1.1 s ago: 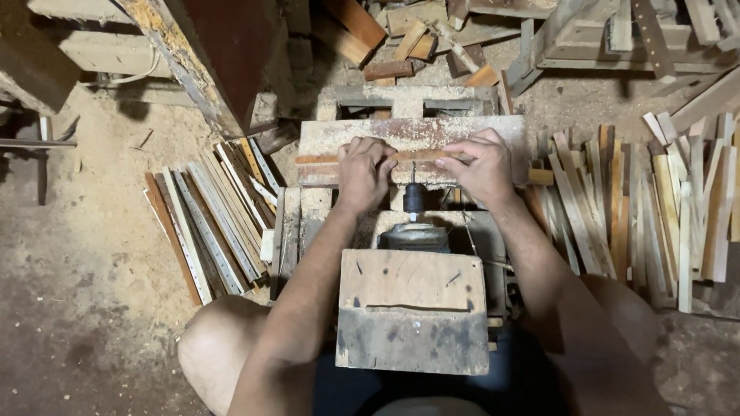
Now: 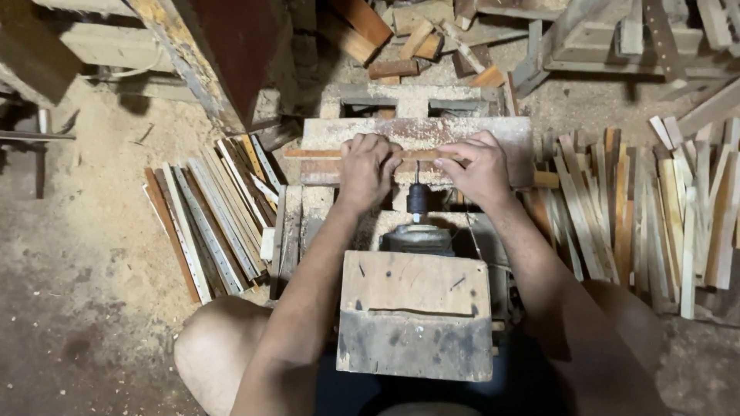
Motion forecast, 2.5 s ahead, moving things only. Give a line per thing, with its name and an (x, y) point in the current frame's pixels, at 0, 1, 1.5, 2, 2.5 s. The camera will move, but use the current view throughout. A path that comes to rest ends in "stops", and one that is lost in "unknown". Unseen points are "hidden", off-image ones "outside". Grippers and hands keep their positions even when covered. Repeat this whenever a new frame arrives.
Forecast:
thin orange-brown wooden strip: (387, 155) (372, 151) (367, 154) (368, 165) (359, 153)

